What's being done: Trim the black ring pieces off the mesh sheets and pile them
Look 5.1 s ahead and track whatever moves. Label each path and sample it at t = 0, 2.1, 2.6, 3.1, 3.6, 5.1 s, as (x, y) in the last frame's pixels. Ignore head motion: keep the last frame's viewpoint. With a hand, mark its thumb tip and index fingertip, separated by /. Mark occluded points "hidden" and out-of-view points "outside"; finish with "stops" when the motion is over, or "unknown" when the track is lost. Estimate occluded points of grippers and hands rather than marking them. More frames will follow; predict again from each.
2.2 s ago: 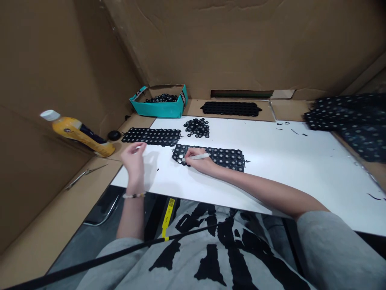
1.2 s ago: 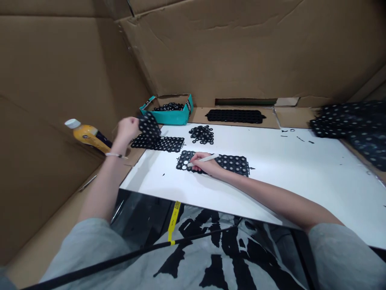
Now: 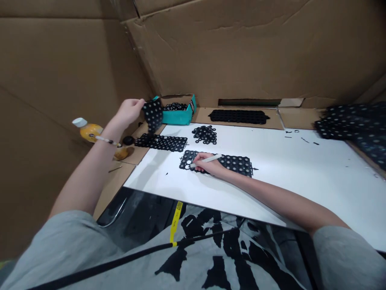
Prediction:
white pen-shaped craft knife: (208, 160) outside outside outside (266, 154) (272, 154)
black ring mesh sheet: hidden hidden (157, 138) (154, 141) (228, 166) (230, 163)
right hand: (194, 164)/(194, 165) outside unknown

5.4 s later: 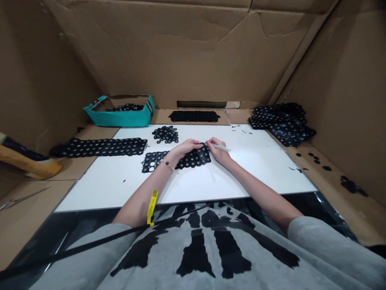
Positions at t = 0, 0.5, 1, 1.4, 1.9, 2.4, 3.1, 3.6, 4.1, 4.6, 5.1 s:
white pen-shaped craft knife: (220, 147) (226, 143) (223, 145) (217, 147) (222, 143) (222, 143) (220, 146) (220, 144) (217, 148) (223, 142) (221, 143)

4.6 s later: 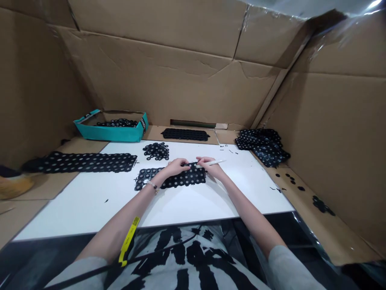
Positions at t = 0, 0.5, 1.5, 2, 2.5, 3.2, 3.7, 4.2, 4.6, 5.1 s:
white pen-shaped craft knife: (212, 163) (210, 164) (211, 164) (211, 164) (210, 166) (206, 168) (212, 163) (211, 164) (212, 164) (206, 163)

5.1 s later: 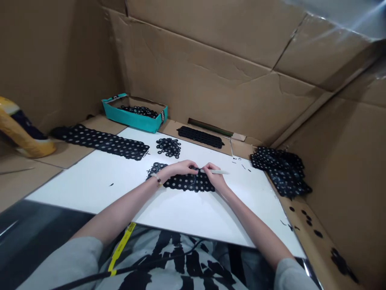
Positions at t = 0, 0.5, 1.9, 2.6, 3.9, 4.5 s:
left hand: (199, 175)/(198, 173) (199, 180)/(192, 178) (198, 172)/(196, 173) (197, 180)/(198, 171) (199, 179)/(202, 168) (199, 177)/(202, 166)

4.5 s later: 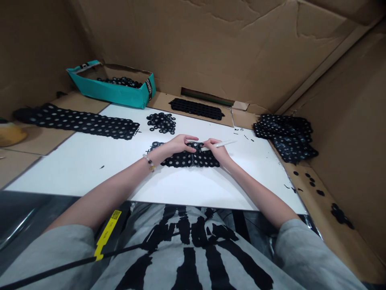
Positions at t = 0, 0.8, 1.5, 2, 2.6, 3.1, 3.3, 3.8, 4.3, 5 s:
white pen-shaped craft knife: (220, 144) (219, 145) (215, 148) (218, 146) (218, 146) (213, 150) (216, 148) (215, 149) (212, 150) (217, 145)
left hand: (197, 151)/(199, 140) (197, 151)/(200, 138) (197, 151)/(200, 139) (197, 147)/(197, 143) (196, 148)/(194, 149) (194, 152)/(193, 151) (193, 156)/(193, 149) (193, 155)/(195, 146) (193, 153)/(198, 145) (192, 149)/(189, 147)

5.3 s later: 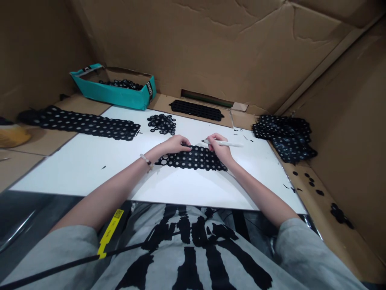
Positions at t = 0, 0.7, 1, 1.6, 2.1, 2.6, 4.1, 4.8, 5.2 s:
white pen-shaped craft knife: (223, 143) (213, 149) (211, 151) (211, 150) (212, 151) (212, 151) (214, 147) (211, 152) (213, 150)
right hand: (208, 137)/(207, 143) (201, 147)/(199, 148) (198, 148)/(196, 150) (199, 151)/(200, 154) stops

